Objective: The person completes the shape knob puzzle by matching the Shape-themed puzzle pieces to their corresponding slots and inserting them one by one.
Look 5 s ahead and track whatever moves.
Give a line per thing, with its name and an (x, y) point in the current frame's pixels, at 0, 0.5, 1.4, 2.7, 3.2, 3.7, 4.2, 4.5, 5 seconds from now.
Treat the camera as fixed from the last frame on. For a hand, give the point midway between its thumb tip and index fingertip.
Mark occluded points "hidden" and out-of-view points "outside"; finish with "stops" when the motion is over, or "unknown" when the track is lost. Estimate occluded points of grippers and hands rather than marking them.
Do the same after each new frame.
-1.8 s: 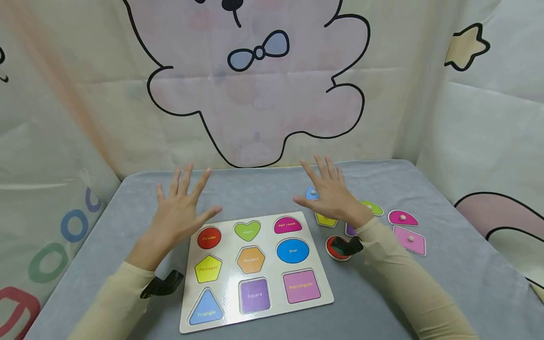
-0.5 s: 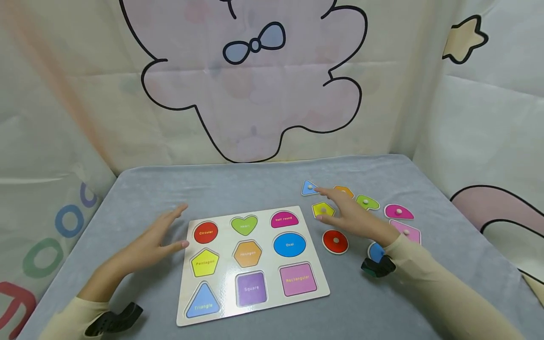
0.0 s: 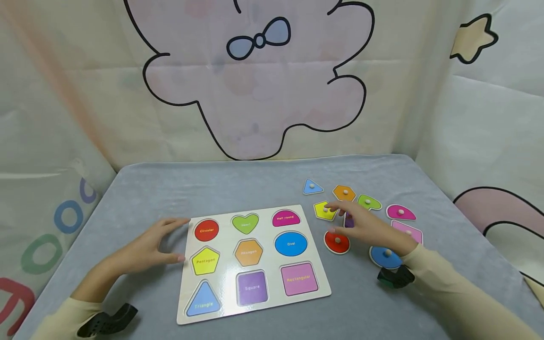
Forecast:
red circle puzzle piece: (337, 242) (337, 242) (337, 242) (301, 218) (276, 216) (247, 213) (228, 220) (220, 220) (217, 219)
right hand: (332, 220) (337, 229) (341, 242) (306, 219) (280, 217) (251, 215) (230, 222) (224, 221) (219, 221)

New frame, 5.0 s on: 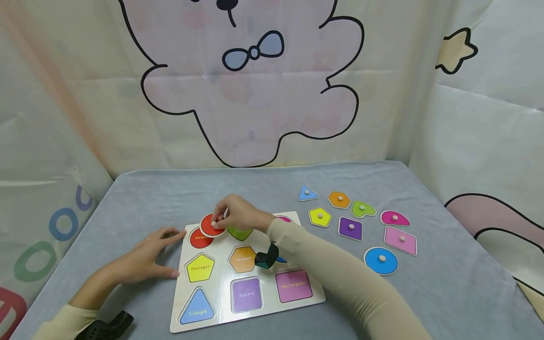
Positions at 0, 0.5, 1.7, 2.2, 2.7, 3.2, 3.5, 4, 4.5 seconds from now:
red circle puzzle piece: (212, 225) (214, 224) (206, 230) (201, 237) stops
right hand: (215, 227) (216, 226) (208, 231) (204, 238) (203, 238) (202, 238) (211, 232) (230, 221) (252, 214)

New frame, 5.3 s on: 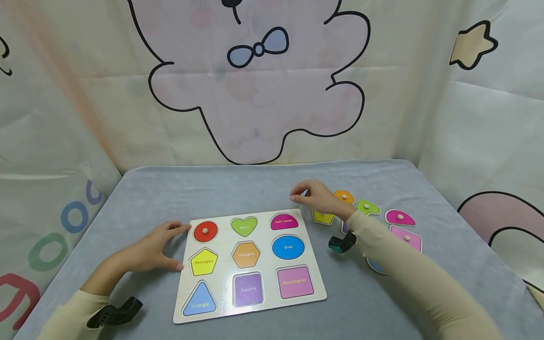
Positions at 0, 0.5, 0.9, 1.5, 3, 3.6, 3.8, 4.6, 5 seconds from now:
green heart puzzle piece: (368, 208) (368, 208) (368, 208) (368, 208) (362, 205) (342, 202) (335, 202) (300, 207) (282, 208)
right hand: (294, 199) (314, 197) (325, 195) (346, 199) (367, 205) (348, 204) (340, 204) (305, 209) (289, 209)

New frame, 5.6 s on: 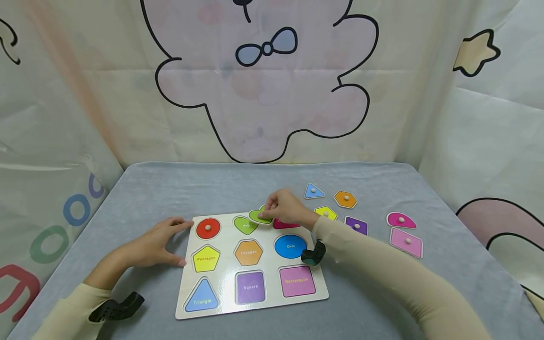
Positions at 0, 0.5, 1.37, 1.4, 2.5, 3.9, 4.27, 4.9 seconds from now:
green heart puzzle piece: (261, 215) (248, 224) stops
right hand: (266, 216) (253, 227) (250, 224) (250, 224) (309, 204) (402, 212) (405, 218) (406, 222)

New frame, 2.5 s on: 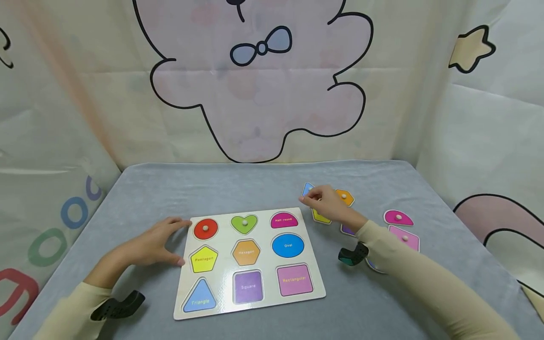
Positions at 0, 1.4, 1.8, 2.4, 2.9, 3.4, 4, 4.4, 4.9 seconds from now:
magenta half-round puzzle piece: (399, 218) (399, 218) (399, 218) (400, 219) (397, 210) (379, 204) (350, 204) (331, 207) (316, 209)
right hand: (306, 203) (398, 210) (402, 216) (403, 220) (401, 211) (382, 206) (354, 205) (336, 208) (320, 210)

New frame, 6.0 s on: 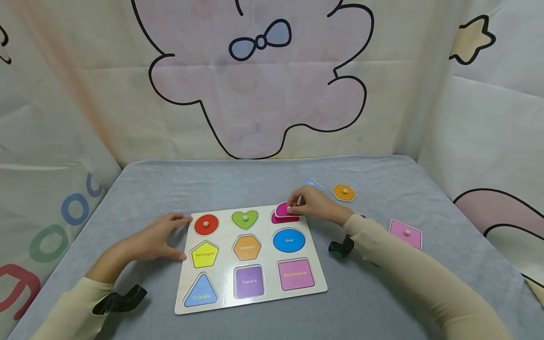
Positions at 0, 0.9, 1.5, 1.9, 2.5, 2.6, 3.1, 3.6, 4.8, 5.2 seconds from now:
right hand: (291, 211) (286, 215) (287, 216) (286, 216) (292, 210) (297, 207) (313, 197) (323, 200) (328, 211) (328, 209)

